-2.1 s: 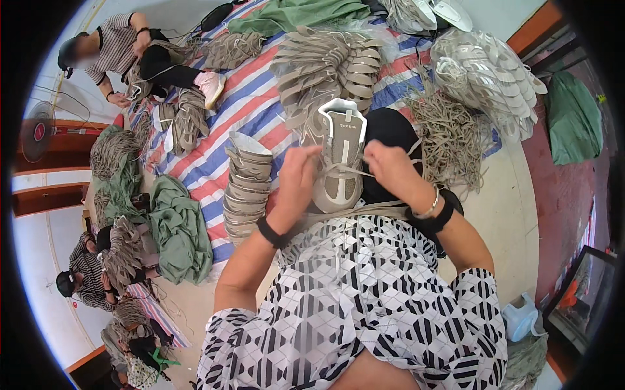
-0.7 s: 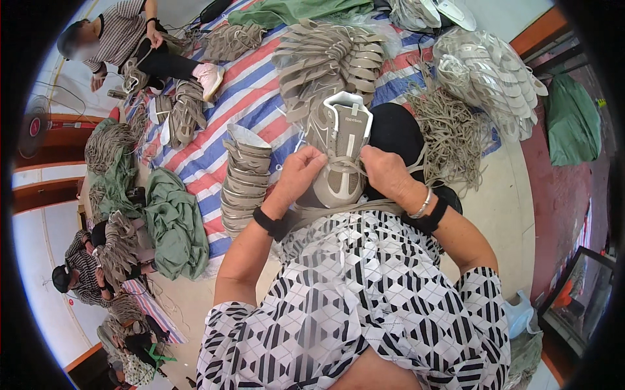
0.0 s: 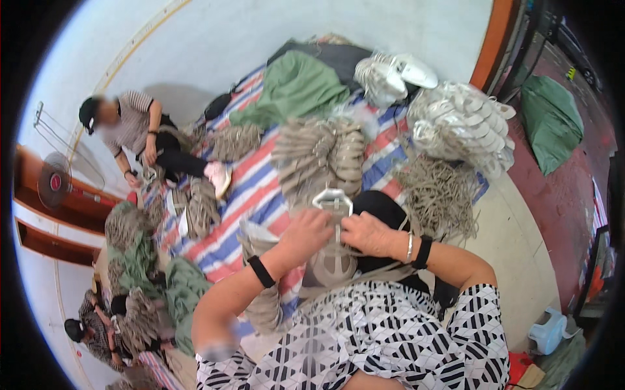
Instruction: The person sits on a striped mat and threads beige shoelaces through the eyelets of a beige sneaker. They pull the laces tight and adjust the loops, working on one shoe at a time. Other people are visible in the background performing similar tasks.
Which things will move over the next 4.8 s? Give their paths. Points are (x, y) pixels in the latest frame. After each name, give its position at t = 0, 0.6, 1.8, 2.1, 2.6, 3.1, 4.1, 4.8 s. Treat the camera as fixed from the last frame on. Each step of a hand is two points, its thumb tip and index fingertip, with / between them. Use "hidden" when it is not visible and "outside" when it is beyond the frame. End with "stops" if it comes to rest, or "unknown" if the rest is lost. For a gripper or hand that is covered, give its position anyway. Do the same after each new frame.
beige shoelace: (333, 253) (334, 247) (328, 244) (335, 239) (337, 241) (335, 241) (341, 235) (338, 240)
left hand: (326, 239)/(325, 233) (337, 215)/(333, 222) (274, 199)/(276, 203) (157, 219)/(158, 214) (316, 240)/(319, 232) (295, 246)/(293, 236) (325, 225)/(319, 213) (311, 240)/(307, 238)
right hand: (351, 243)/(350, 240) (354, 245)/(349, 239) (351, 230)/(347, 238) (521, 175)/(517, 171) (362, 237)/(364, 234) (370, 276)/(373, 275) (379, 219)/(382, 220) (359, 253)/(367, 251)

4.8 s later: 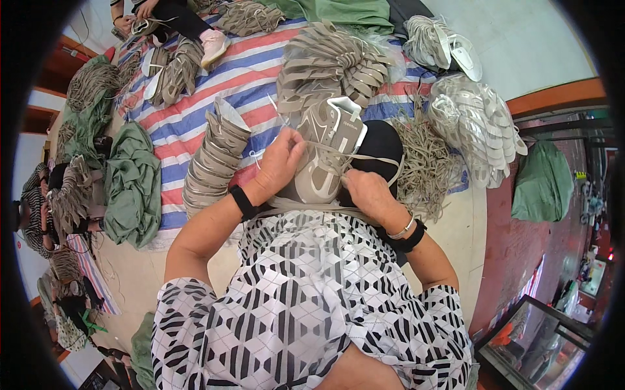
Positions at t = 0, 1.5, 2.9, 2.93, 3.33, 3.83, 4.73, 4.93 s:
left hand: (302, 144)/(298, 140) (251, 122)/(255, 115) (307, 134)/(314, 131) (307, 136)/(314, 134) (310, 142)/(308, 145) (315, 149)/(307, 158) (315, 147)/(316, 138) (328, 137)/(322, 136)
right hand: (346, 182)/(353, 183) (421, 196)/(422, 199) (354, 161)/(356, 165) (355, 160)/(356, 165) (353, 159)/(357, 163) (355, 159)/(355, 164) (345, 155)/(346, 151) (338, 152)/(338, 148)

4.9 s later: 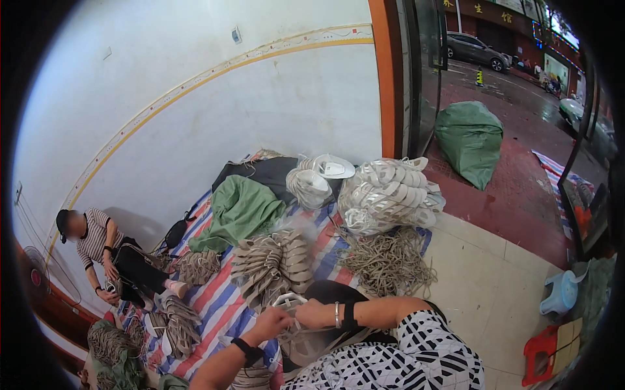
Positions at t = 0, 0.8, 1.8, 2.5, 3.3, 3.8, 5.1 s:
left hand: (289, 320)/(288, 322) (283, 309)/(287, 305) (237, 326)/(239, 318) (292, 325)/(285, 324) (245, 315)/(243, 311) (217, 317)/(214, 313) (276, 323)/(279, 322)
right hand: (306, 322)/(305, 320) (282, 321)/(284, 326) (368, 243)/(366, 247) (343, 276)/(343, 279) (314, 313)/(312, 309) (309, 306)/(308, 308) (317, 314)/(319, 313)

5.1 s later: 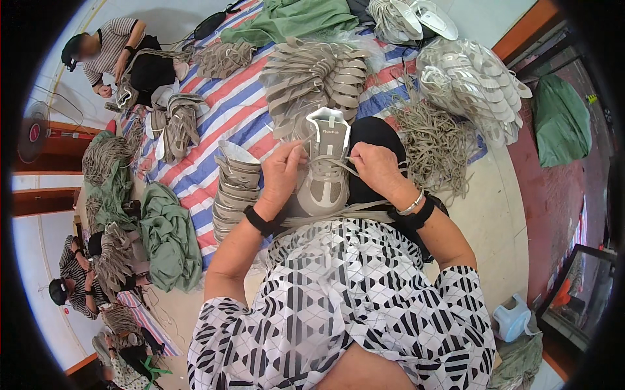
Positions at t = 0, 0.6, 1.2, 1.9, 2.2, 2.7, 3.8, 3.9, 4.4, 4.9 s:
left hand: (300, 148)/(303, 148) (302, 156)/(302, 158) (307, 155)/(304, 160) (309, 158)/(309, 148) (320, 143)/(318, 143) (321, 135)/(319, 140) (328, 155)/(332, 148) (331, 155)/(335, 148) (334, 152)/(334, 146) (337, 155)/(339, 149)
right hand: (356, 158)/(358, 158) (347, 154)/(351, 153) (352, 156)/(351, 155) (349, 159)/(349, 154) (347, 157)/(347, 154) (356, 106)/(355, 109) (357, 130)/(349, 131) (356, 130)/(348, 131) (358, 120)/(356, 120) (356, 123)/(354, 124)

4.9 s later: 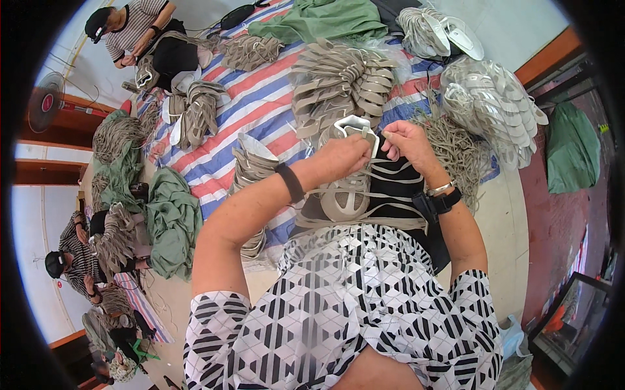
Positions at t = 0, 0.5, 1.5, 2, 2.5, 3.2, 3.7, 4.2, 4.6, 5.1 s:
left hand: (363, 162)/(365, 157) (396, 220)/(399, 215) (347, 155)/(344, 154) (345, 162)/(342, 157) (343, 156)/(333, 157) (192, 124)/(195, 124) (334, 159)/(334, 148) (328, 155)/(328, 150) (354, 151)/(354, 145) (353, 151)/(346, 148)
right hand: (385, 133)/(382, 134) (365, 146)/(367, 149) (370, 156)/(373, 156) (364, 160)/(363, 162) (370, 170)/(379, 168) (445, 134)/(448, 147) (434, 156)/(429, 157) (379, 163)/(379, 162) (403, 160)/(406, 164) (404, 160)/(409, 167)

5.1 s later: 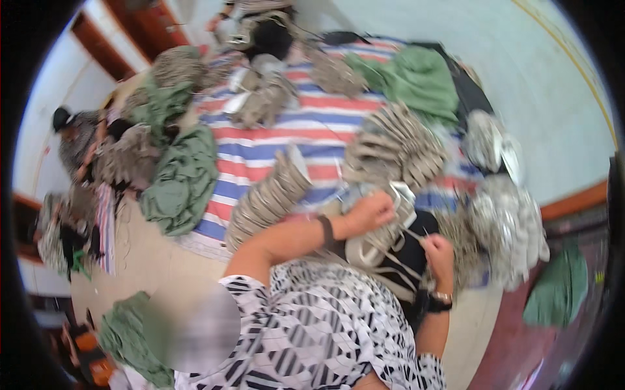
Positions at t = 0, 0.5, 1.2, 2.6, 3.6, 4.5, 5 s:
beige shoelace: (388, 233) (388, 230) (388, 231) (388, 229) (377, 226) stops
left hand: (390, 214)/(386, 209) (390, 221)/(385, 213) (380, 224)/(385, 217) (355, 145)/(357, 138) (363, 184)/(362, 183) (323, 169)/(329, 166) (371, 190)/(375, 188)
right hand: (424, 242)/(425, 249) (423, 241)/(424, 246) (445, 237)/(445, 244) (398, 248)/(403, 252) (395, 235)/(397, 230) (451, 266)/(447, 259) (445, 248)/(442, 249)

